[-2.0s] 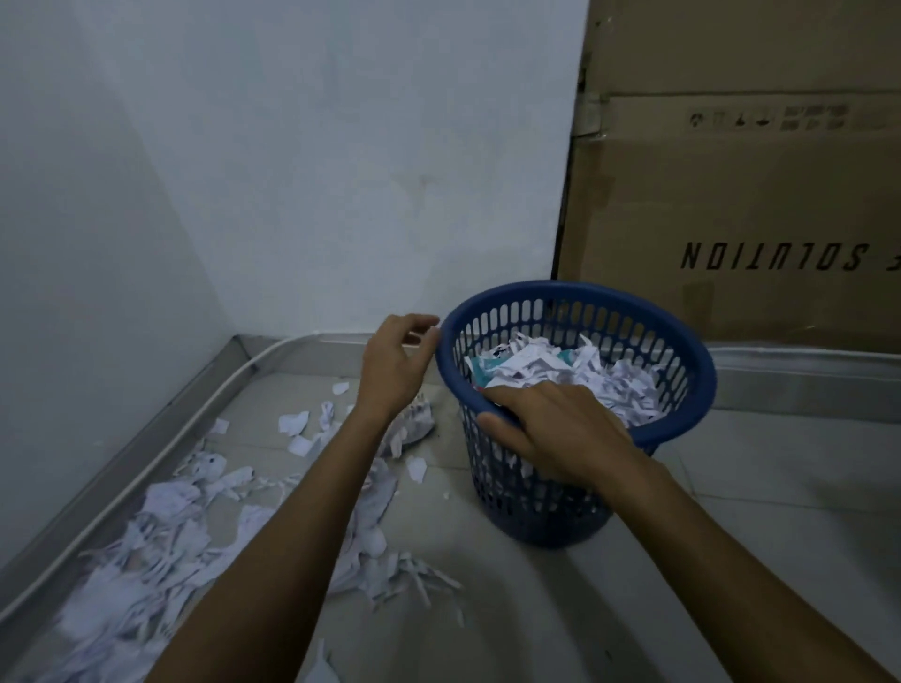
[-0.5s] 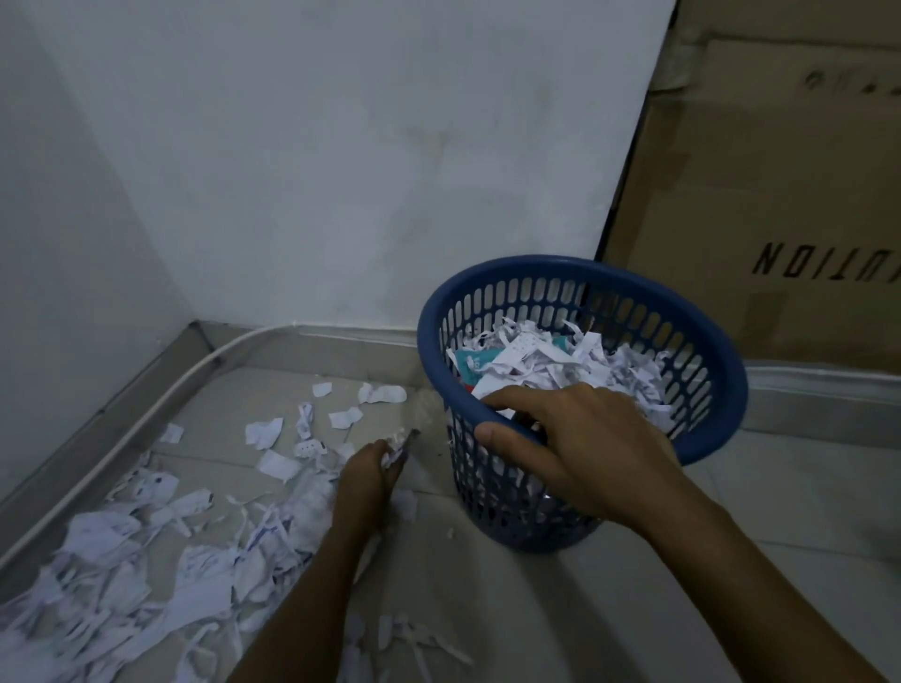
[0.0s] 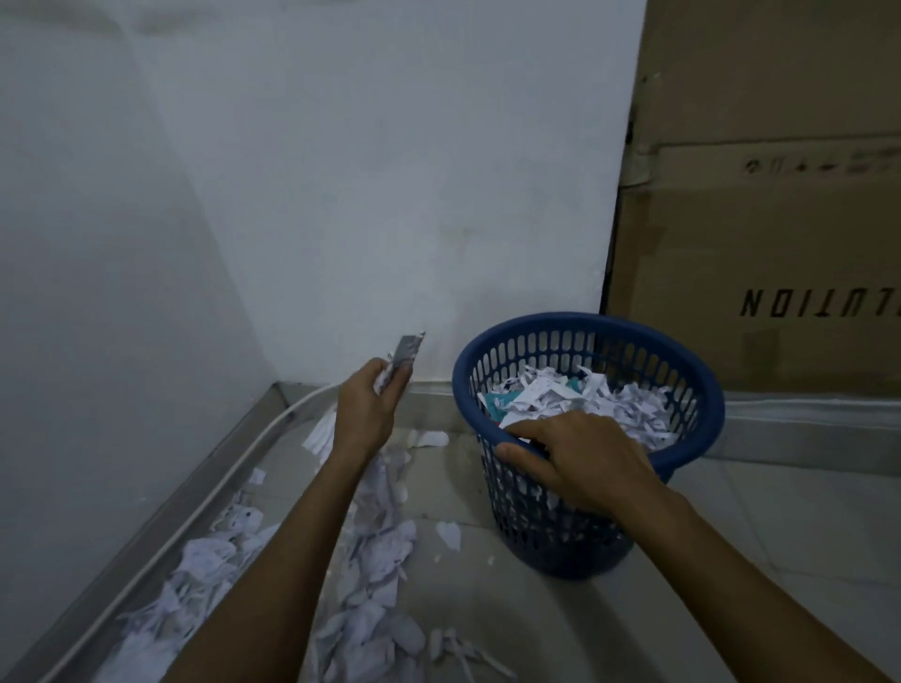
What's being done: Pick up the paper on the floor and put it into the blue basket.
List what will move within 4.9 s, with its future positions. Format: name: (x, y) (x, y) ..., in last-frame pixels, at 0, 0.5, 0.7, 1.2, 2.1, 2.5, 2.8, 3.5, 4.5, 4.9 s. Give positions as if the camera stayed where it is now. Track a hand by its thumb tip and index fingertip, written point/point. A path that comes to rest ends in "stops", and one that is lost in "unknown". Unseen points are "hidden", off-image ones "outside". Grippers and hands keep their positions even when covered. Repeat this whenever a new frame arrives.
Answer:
blue plastic basket: (580, 430) (593, 435) (593, 435) (593, 437) (594, 441) (580, 438) (556, 443) (501, 450) (500, 441) (519, 461)
handful of white and grey paper: (383, 375) (532, 257) (578, 281) (593, 409) (569, 407) (476, 395) stops
handful of shredded white paper: (377, 546) (377, 546) (377, 546) (377, 546) (377, 546) (377, 546) (377, 546) (377, 546) (376, 555) (335, 398)
left hand: (405, 367)/(390, 395) (559, 248)/(543, 266) (608, 270)/(587, 293) (608, 326)/(601, 310) (584, 406)/(570, 373) (471, 440)/(461, 402) (447, 472)/(433, 417) (390, 575)/(347, 530) (372, 563)/(368, 563) (334, 408)/(340, 430)
right hand: (498, 441)/(500, 428) (576, 404)/(619, 454) (635, 400)/(640, 456) (634, 415)/(637, 465) (615, 415)/(619, 461) (539, 421)/(545, 463) (500, 429)/(522, 461) (492, 434)/(510, 472) (488, 434)/(511, 470) (496, 459)/(519, 500)

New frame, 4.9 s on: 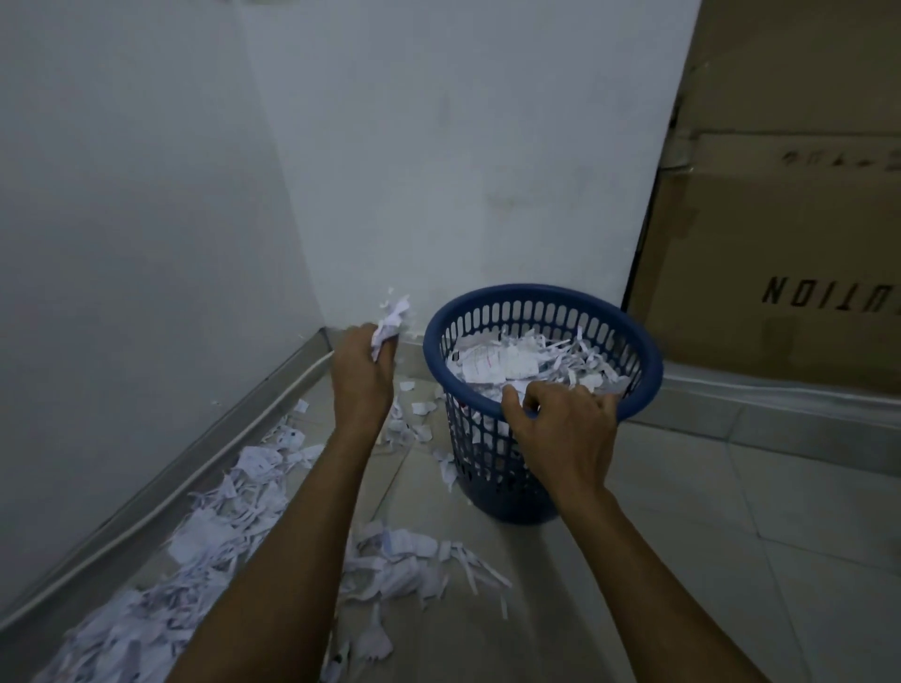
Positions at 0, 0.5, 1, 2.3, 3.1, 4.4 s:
blue plastic basket: (535, 391) (553, 401) (558, 395) (545, 384) (552, 390) (557, 387)
handful of shredded white paper: (387, 325) (540, 336) (521, 363) hidden hidden hidden
bunch of torn white paper pieces: (396, 563) (396, 563) (396, 563) (420, 548) (432, 307) (512, 354)
left hand: (385, 333)/(388, 352) (551, 343)/(535, 325) (451, 339)/(454, 334) (419, 549)/(410, 553) (441, 309)/(431, 329) (480, 352)/(472, 357)
right hand: (515, 388)/(531, 423) (502, 402)/(526, 434) (489, 393)/(515, 409) (493, 378)/(521, 402) (554, 377)/(559, 408) (562, 379)/(558, 407)

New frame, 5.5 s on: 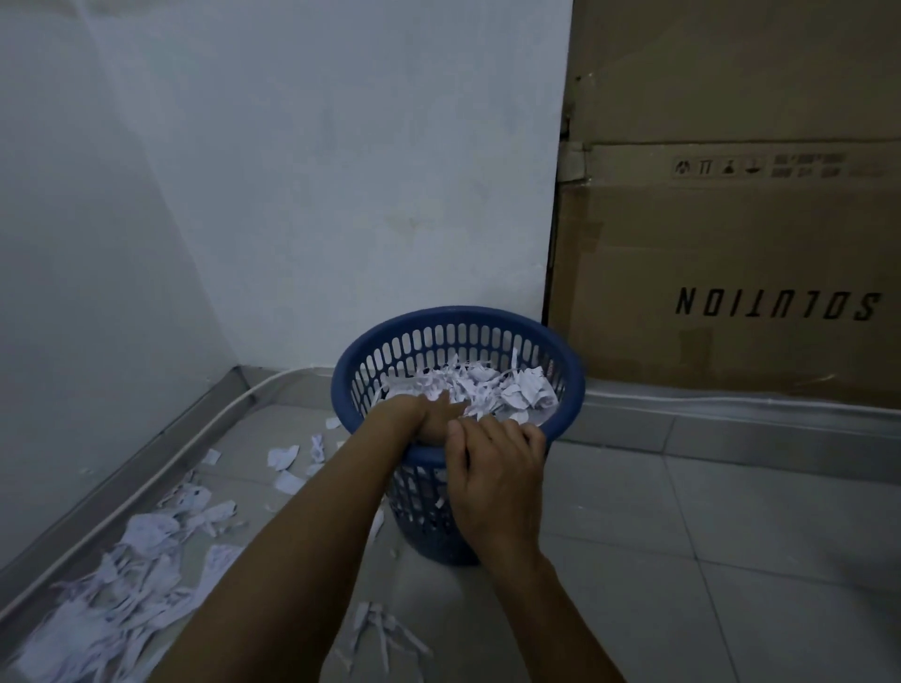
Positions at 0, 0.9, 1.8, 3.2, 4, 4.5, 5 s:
blue plastic basket: (458, 420) (439, 433) (468, 414) (482, 417) (480, 414) (469, 421) (429, 451)
small white paper scrap: (369, 516) (369, 516) (369, 516) (374, 541) (405, 550) (331, 490) (370, 373)
left hand: (467, 417)/(463, 384) (291, 430)/(278, 406) (380, 516)/(364, 482) (374, 539)/(366, 507) (392, 551)/(388, 563) (323, 500)/(316, 524) (358, 375)/(343, 383)
right hand: (463, 422)/(461, 439) (364, 435)/(403, 450) (405, 412)/(448, 445) (408, 415)/(448, 443) (409, 414)/(447, 440) (406, 428)/(455, 461) (364, 472)/(423, 499)

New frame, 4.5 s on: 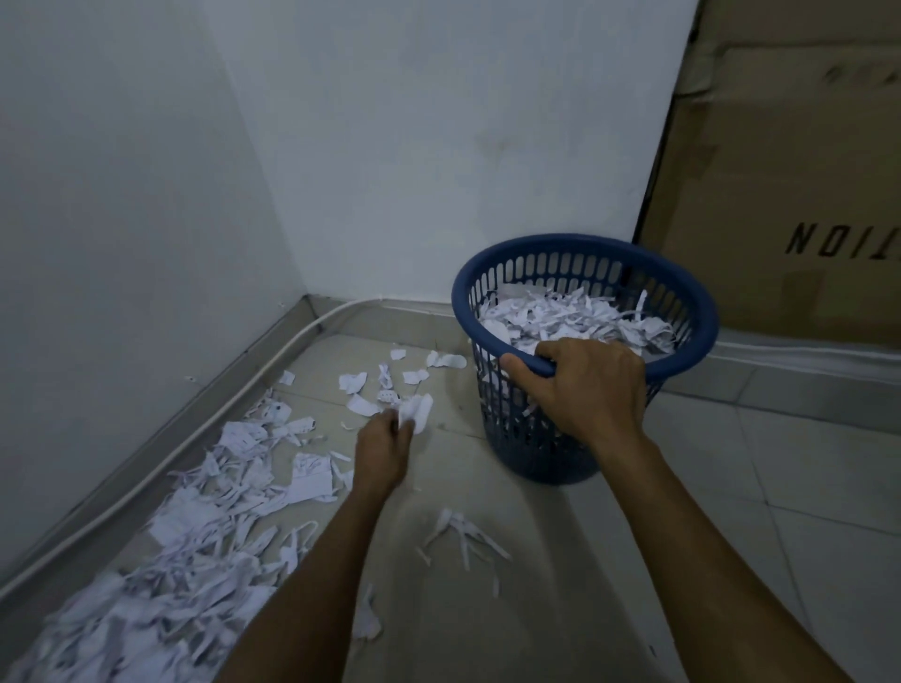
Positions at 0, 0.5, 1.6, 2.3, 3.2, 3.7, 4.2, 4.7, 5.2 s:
blue plastic basket: (573, 348) (536, 372) (500, 361) (501, 354) (505, 371) (523, 377) (614, 377) (609, 354) (562, 337)
small white paper scrap: (414, 411) (466, 298) hidden hidden hidden hidden hidden hidden hidden
bunch of thin paper strips: (465, 537) (465, 537) (465, 537) (449, 519) (341, 256) hidden hidden hidden hidden
left hand: (407, 420)/(402, 440) (457, 299)/(440, 307) (454, 522)/(405, 469) (455, 518)/(444, 528) (366, 246)/(361, 266) (464, 292)/(456, 293) (408, 314)/(412, 310) (404, 333)/(396, 324) (391, 336)/(389, 326)
right hand: (508, 350)/(554, 386) (473, 388)/(526, 418) (439, 362)/(482, 386) (440, 358)/(479, 383) (435, 385)/(485, 413) (419, 378)/(464, 409) (504, 349)/(545, 378) (481, 311)/(511, 331) (420, 286)/(455, 253)

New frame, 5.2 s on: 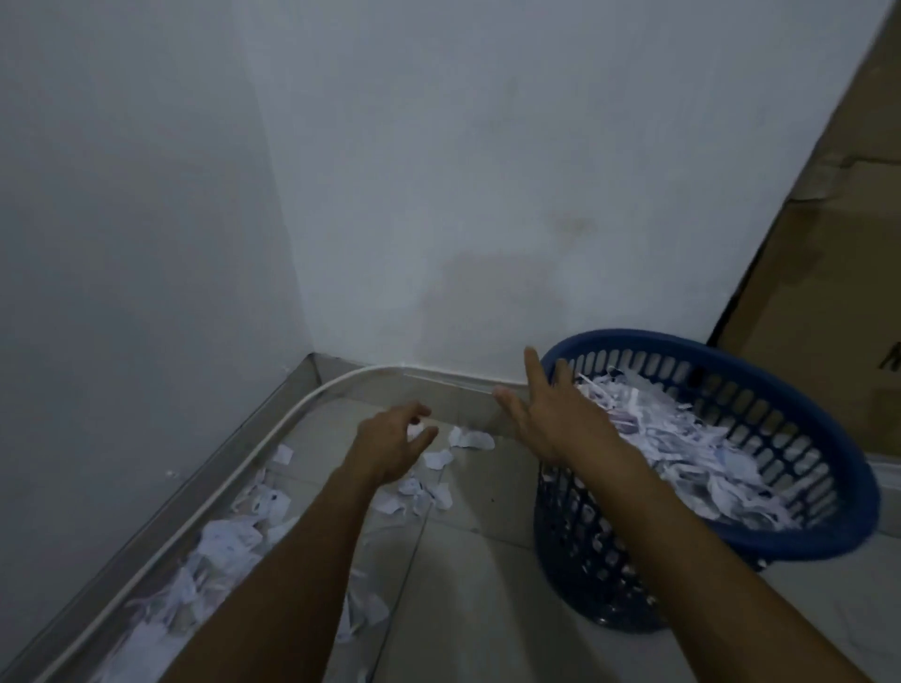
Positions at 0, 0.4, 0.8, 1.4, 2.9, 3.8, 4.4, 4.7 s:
blue plastic basket: (683, 472) (645, 457) (625, 443) (639, 448) (667, 474) (669, 460) (632, 440) (619, 419)
cluster of small paper scraps: (415, 486) (415, 486) (420, 475) (432, 501) hidden hidden hidden hidden
left hand: (433, 427)/(426, 410) (427, 485)/(388, 447) (451, 496)/(410, 446) (429, 502)/(425, 504) (617, 342)/(601, 338) (442, 518)/(407, 475) (419, 472)/(417, 472) (447, 424)/(421, 426)
right hand: (495, 386)/(528, 343) (473, 356)/(518, 334) (480, 361)/(522, 336) (486, 385)/(517, 350) (539, 451)/(552, 463) (551, 391)/(566, 423) (536, 381)/(546, 412) (548, 384)/(561, 421)

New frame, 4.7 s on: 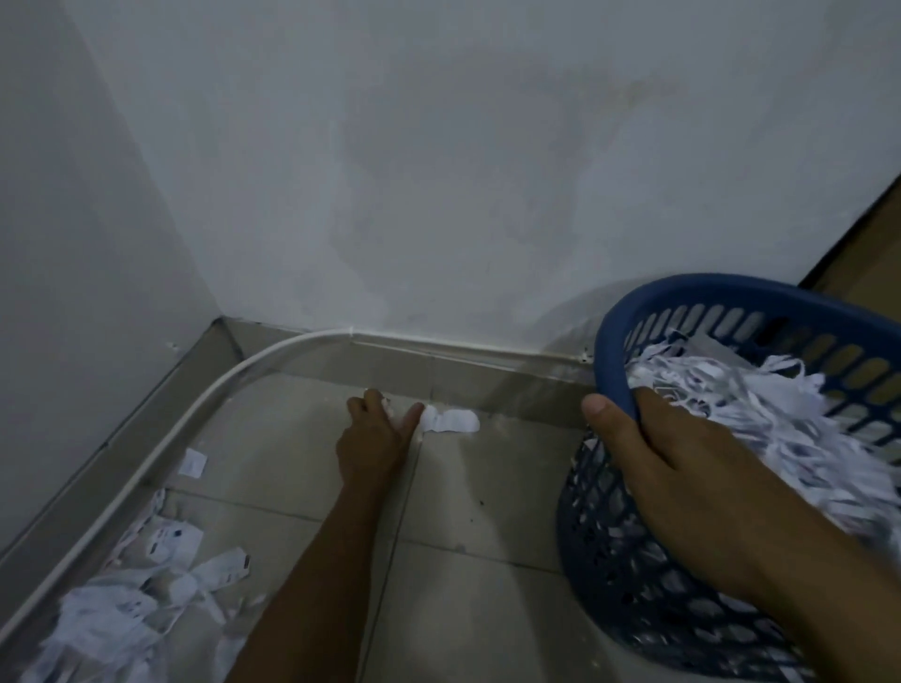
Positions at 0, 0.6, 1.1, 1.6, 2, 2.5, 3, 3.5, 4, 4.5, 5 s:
blue plastic basket: (739, 465) (740, 457) (731, 463) (756, 486) (839, 522) (649, 603) (577, 571) (493, 492) (408, 453) (407, 471) (432, 466)
oblong white paper scrap: (450, 420) (417, 419) (381, 418) (370, 441) (355, 461) (549, 317) hidden hidden hidden hidden hidden
heap of torn white paper: (152, 575) (152, 575) (152, 575) (152, 575) (152, 575) (152, 575) (152, 575) (152, 575) (152, 575) (176, 615) (160, 680)
left hand: (417, 406)/(383, 409) (403, 421)/(391, 423) (369, 417)/(343, 391) (355, 433)/(344, 456) (331, 449)/(316, 438) (497, 287)/(464, 325) (444, 267)/(456, 266) (167, 497)/(166, 469) (237, 483)/(204, 437) (238, 585)/(217, 503) (235, 671)/(186, 579)
right hand: (599, 396)/(610, 448) (590, 402)/(614, 447) (582, 414)/(617, 456) (591, 407)/(612, 450) (552, 481)/(580, 492) outside/(450, 626) (278, 662)/(348, 573) (196, 497)/(275, 482) (123, 452)/(220, 485) (98, 480)/(214, 506) (121, 482)/(237, 489)

